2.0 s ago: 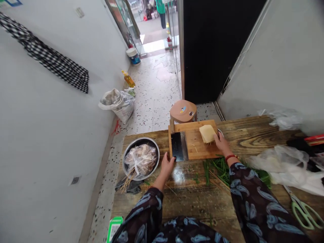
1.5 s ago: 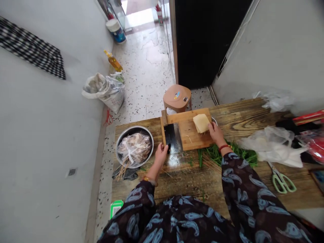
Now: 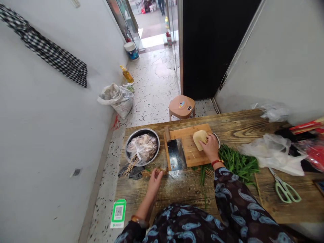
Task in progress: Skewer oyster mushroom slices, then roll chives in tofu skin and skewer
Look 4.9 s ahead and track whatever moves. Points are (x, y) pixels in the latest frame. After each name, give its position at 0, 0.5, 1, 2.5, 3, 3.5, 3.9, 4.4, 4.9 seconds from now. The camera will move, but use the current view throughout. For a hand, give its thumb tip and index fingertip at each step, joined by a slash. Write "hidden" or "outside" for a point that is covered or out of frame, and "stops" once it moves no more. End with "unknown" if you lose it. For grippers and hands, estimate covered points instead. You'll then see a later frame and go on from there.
thick stack of tofu skin sheets: (200, 139) (188, 160) (163, 195) (169, 189) (172, 204) stops
left hand: (162, 171)/(158, 168) (167, 172)/(170, 168) (165, 200)/(164, 186) (168, 198)/(163, 187) (171, 211)/(162, 201) (170, 214)/(162, 205) stops
right hand: (200, 141)/(204, 138) (191, 157)/(189, 155) (166, 195)/(166, 188) (199, 208)/(194, 198) (217, 204)/(212, 198) (244, 194)/(243, 192) (247, 198)/(246, 195) (245, 200)/(241, 194) (246, 204)/(241, 197)

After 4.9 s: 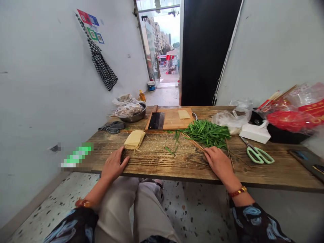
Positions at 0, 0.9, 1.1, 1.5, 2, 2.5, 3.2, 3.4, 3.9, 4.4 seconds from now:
single tofu skin sheet: hidden hidden hidden hidden hidden (137, 138) (143, 130) (158, 130) (163, 156) (162, 135)
left hand: (127, 157)/(124, 148) (129, 157)/(123, 145) (138, 152)/(131, 137) (131, 145)/(133, 134) (126, 144)/(129, 140) (124, 140)/(128, 144) (133, 122)/(137, 125) (149, 129)/(153, 131) (154, 161)/(158, 162) (156, 134)/(159, 134)
right hand: (206, 153)/(203, 151) (210, 153)/(210, 148) (207, 153)/(209, 144) (206, 152)/(207, 144) (172, 152)/(172, 144) (168, 158)/(168, 152) (172, 152)/(172, 145) (182, 146)/(182, 140) (163, 167)/(159, 159) (161, 136)/(159, 136)

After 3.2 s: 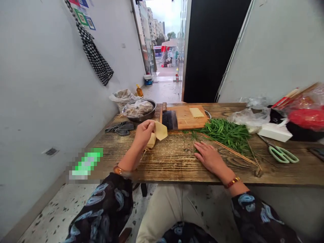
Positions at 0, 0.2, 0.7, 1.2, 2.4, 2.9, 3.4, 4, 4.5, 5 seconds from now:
single tofu skin sheet: (160, 130) (178, 131) (183, 158) (181, 136) (179, 156) stops
small bunch of chives: hidden hidden hidden hidden hidden (227, 109) (211, 120) (224, 110) (209, 120) (227, 104)
left hand: (155, 123)/(157, 126) (175, 130)/(178, 132) (181, 166)/(185, 166) (183, 136)/(185, 135) (177, 159)/(179, 157) stops
right hand: (196, 154)/(193, 146) (207, 147)/(205, 140) (192, 172)/(187, 163) (189, 139)/(185, 138) (216, 121)/(221, 121) (224, 116)/(226, 114) (212, 122)/(216, 122) (219, 113)/(220, 111) (210, 118)/(211, 116) (221, 104)/(219, 110)

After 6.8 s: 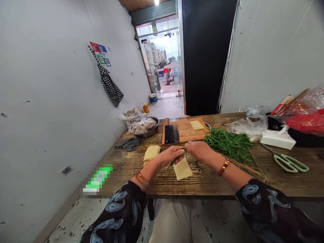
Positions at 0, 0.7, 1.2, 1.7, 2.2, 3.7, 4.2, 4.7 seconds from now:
small bunch of chives: (182, 150) (182, 149) (180, 154) (181, 155) (179, 163) (187, 173) stops
left hand: (187, 151)/(184, 157) (184, 153)/(182, 157) (182, 149)/(188, 149) (184, 154)/(185, 152) (183, 158)/(183, 161) (184, 174)/(185, 176) (185, 172)/(187, 174) (186, 174)/(188, 177)
right hand: (187, 150)/(188, 152) (189, 147)/(190, 150) (179, 151)/(181, 162) (187, 155)/(181, 148) (187, 160)/(180, 157) (191, 165)/(190, 167) (195, 170)/(194, 173) (191, 173)/(187, 173)

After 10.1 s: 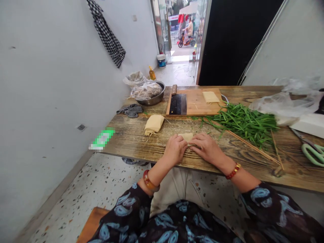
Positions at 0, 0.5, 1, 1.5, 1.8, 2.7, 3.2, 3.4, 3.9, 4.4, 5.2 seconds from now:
small bunch of chives: hidden hidden hidden hidden (187, 147) hidden hidden hidden (183, 147) (184, 148) (181, 150)
few chive pieces: hidden hidden hidden hidden hidden hidden hidden (274, 100) (245, 97) (185, 139) (181, 149)
left hand: (188, 146)/(187, 149) (184, 146)/(184, 143) (184, 144)/(184, 147) (185, 146)/(186, 147) (184, 143)/(185, 144) (249, 109)/(253, 111) (260, 113)/(261, 115) (265, 103)/(264, 105) (241, 97)/(241, 97) (179, 140)/(180, 142) (184, 153)/(184, 150)

